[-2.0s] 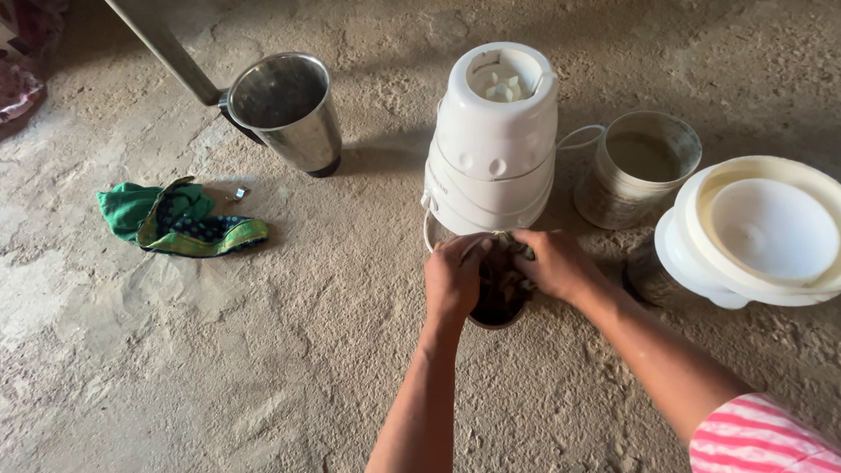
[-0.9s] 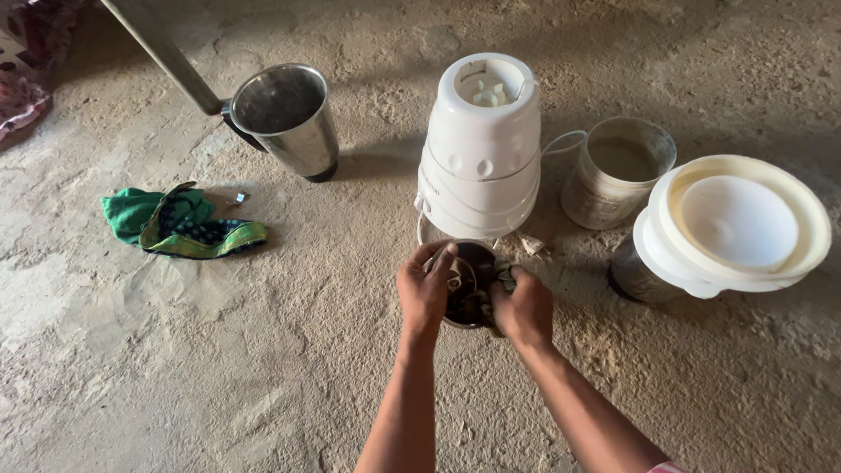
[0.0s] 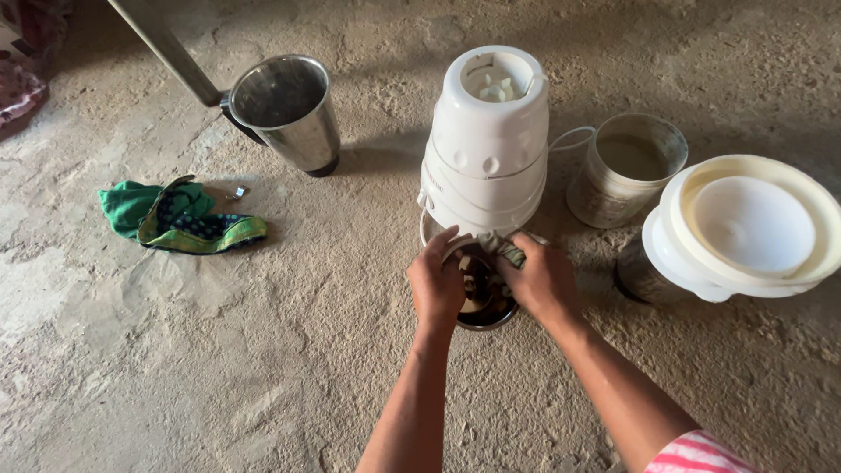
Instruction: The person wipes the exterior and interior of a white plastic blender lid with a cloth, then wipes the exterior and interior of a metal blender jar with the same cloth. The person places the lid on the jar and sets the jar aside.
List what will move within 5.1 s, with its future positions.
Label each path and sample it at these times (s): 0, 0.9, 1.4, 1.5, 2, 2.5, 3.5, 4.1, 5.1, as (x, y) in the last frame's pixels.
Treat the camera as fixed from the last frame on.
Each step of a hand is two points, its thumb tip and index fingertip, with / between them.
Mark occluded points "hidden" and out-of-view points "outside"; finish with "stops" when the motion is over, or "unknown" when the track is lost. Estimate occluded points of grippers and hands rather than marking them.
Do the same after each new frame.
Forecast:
olive-beige cloth: (499, 251) (488, 261) (507, 254) (510, 257) (521, 274) (514, 254) (517, 263) (525, 258) (511, 254)
left hand: (453, 254)/(453, 228) (462, 268)/(465, 239) (449, 271)/(440, 217) (448, 272)/(439, 217) (455, 268)/(437, 222) (459, 263)/(453, 224) (479, 250)/(480, 239) (473, 237)/(475, 227) (476, 247)/(480, 235)
right hand: (496, 257)/(503, 240) (500, 266)/(494, 242) (510, 259)/(507, 246) (508, 261)/(515, 247) (519, 276)/(519, 266) (506, 255)/(506, 243) (516, 272)/(518, 264) (518, 259)/(521, 247) (511, 261)/(509, 239)

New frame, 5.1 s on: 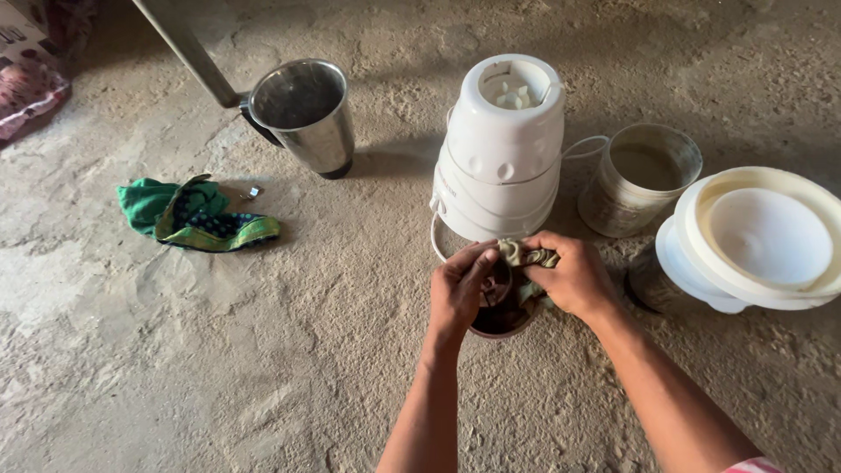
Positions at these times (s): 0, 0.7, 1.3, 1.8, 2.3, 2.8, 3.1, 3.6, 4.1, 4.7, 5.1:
small steel blender jar with black base: (497, 293) (494, 272) (503, 271) (505, 268) (509, 273) (510, 274) (511, 277) (509, 275) (475, 270) (462, 260) (463, 259)
olive-beige cloth: (526, 261) (576, 276) (498, 266) (495, 254) hidden hidden hidden (501, 270) (515, 243) (543, 240) (552, 245)
left hand: (492, 254)/(495, 242) (462, 236)/(479, 229) (463, 237)/(486, 229) (470, 235)/(494, 231) (486, 231)/(505, 232) (492, 228)/(512, 231) (494, 233)/(512, 237) (490, 233)/(510, 233) (438, 241)/(459, 234) (429, 247)/(419, 234) (459, 257)/(437, 232)
right hand: (526, 268)/(524, 246) (580, 267)/(579, 269) (505, 288)/(519, 271) (486, 281)/(492, 265) (490, 305)/(483, 314) (511, 301)/(498, 301) (498, 292)/(481, 265) (502, 288)/(509, 292) (526, 255)/(526, 252) (558, 246)/(563, 239) (564, 250)/(569, 246)

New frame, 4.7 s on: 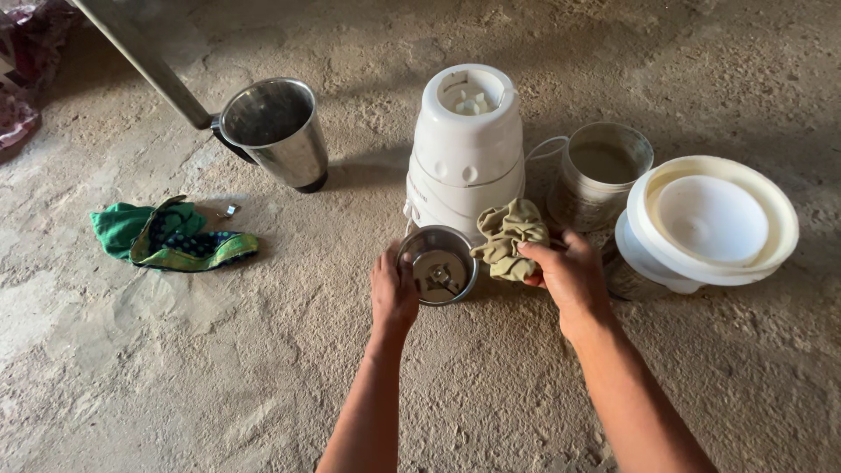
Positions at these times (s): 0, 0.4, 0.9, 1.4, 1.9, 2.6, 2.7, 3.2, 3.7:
small steel blender jar with black base: (438, 265) (436, 264) (431, 265) (446, 289) (456, 295) (470, 310) (473, 313) (470, 303) (467, 307)
olive-beige cloth: (510, 240) (519, 245) (521, 248) (517, 255) (466, 268) (497, 297) (505, 303) (491, 286) (485, 263)
left hand: (404, 255)/(394, 243) (432, 262)/(410, 239) (459, 300)/(458, 296) (422, 273)/(432, 291) (436, 268)/(450, 276) (414, 261)/(434, 296) (415, 263)/(439, 292) (414, 243)/(440, 294) (416, 238)/(440, 282)
right hand: (523, 245)/(528, 238) (530, 249)/(535, 245) (533, 252)/(535, 245) (537, 251)/(529, 247) (455, 285)/(471, 266) (476, 250)/(475, 252) (482, 246)/(483, 270) (493, 232)/(485, 222) (470, 258)/(491, 238)

